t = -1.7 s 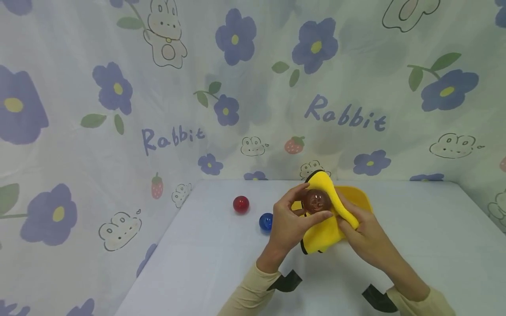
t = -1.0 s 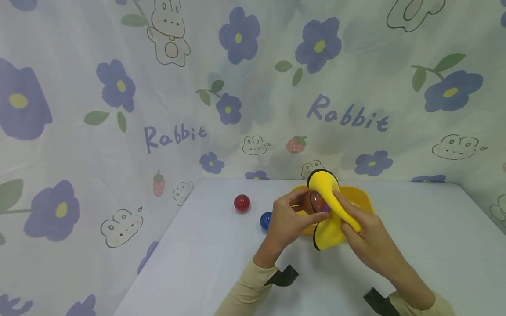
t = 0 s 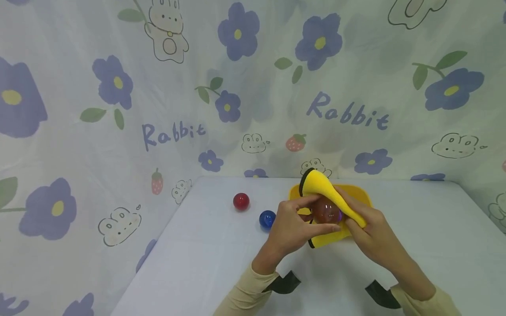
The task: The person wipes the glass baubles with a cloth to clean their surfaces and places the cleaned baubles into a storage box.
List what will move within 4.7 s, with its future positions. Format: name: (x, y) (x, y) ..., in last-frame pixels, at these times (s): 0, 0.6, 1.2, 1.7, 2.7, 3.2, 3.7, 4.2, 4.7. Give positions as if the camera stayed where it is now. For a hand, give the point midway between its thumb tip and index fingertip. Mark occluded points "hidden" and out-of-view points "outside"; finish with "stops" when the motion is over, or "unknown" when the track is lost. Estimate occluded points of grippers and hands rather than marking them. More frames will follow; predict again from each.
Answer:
translucent purple glass bauble: (327, 211) (324, 205) (319, 200) (317, 201) (327, 209) (322, 202) (319, 199) (314, 205) (321, 212)
yellow cloth with black trim: (328, 193) (338, 195) (333, 214) (335, 209) (331, 192) (336, 193) (335, 212) (333, 217) (330, 201)
left hand: (326, 211) (323, 205) (315, 196) (315, 200) (326, 210) (321, 203) (318, 199) (313, 205) (321, 213)

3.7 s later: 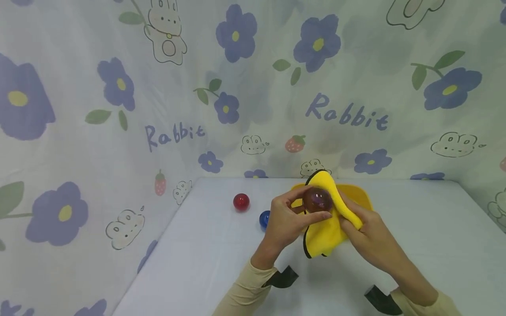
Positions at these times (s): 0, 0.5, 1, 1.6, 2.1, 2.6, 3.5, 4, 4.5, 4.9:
translucent purple glass bauble: (317, 201) (312, 207) (319, 213) (321, 210) (317, 207) (316, 210) (321, 213) (317, 206) stops
yellow cloth with black trim: (333, 214) (331, 218) (328, 203) (336, 201) (333, 220) (331, 211) (330, 198) (328, 223) (331, 217) (329, 203)
left hand: (316, 201) (311, 207) (319, 214) (317, 211) (315, 208) (316, 210) (318, 216) (312, 208) (311, 208) (315, 211)

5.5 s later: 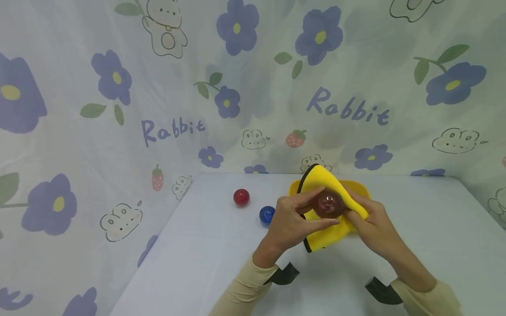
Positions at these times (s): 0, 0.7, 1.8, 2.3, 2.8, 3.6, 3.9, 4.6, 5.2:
translucent purple glass bauble: (329, 204) (317, 193) (327, 204) (324, 198) (319, 194) (318, 198) (324, 204) (326, 200) (319, 195)
yellow cloth with black trim: (337, 189) (332, 214) (335, 189) (336, 215) (334, 213) (337, 205) (334, 193) (342, 192) (337, 211)
left hand: (325, 206) (314, 195) (326, 206) (323, 201) (316, 195) (320, 200) (325, 205) (324, 202) (317, 195)

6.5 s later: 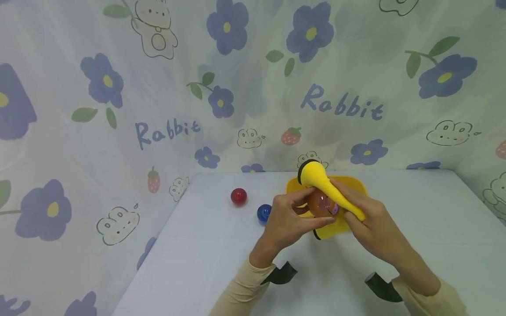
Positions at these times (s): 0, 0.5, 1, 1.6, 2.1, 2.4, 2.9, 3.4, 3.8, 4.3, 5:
translucent purple glass bauble: (323, 205) (324, 201) (321, 197) (313, 192) (314, 194) (320, 201) (324, 204) (319, 198) (315, 195) (314, 196) (321, 205)
yellow cloth with black trim: (329, 189) (333, 187) (334, 212) (332, 209) (332, 202) (328, 190) (332, 189) (332, 215) (330, 212) (334, 206) (328, 191)
left hand: (322, 205) (321, 204) (318, 199) (310, 192) (314, 196) (320, 203) (322, 206) (317, 201) (313, 196) (312, 197) (320, 206)

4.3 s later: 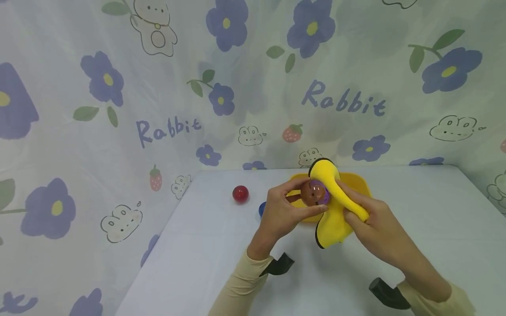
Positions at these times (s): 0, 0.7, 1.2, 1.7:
translucent purple glass bauble: (315, 193) (322, 202) (326, 201) (317, 190)
yellow cloth with black trim: (335, 204) (329, 188) (336, 187) (332, 211)
left hand: (313, 194) (321, 204) (323, 202) (314, 192)

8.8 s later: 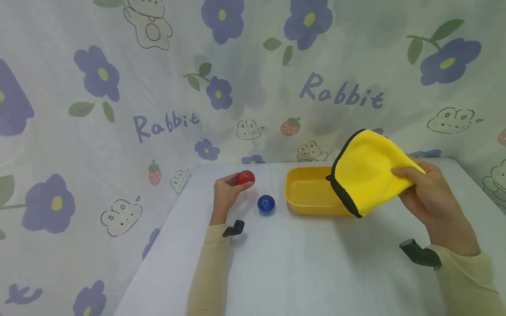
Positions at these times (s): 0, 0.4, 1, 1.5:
red glass bauble: (246, 179) (255, 174) (283, 176) (313, 181)
left hand: (237, 178) (247, 173) (275, 174) (305, 180)

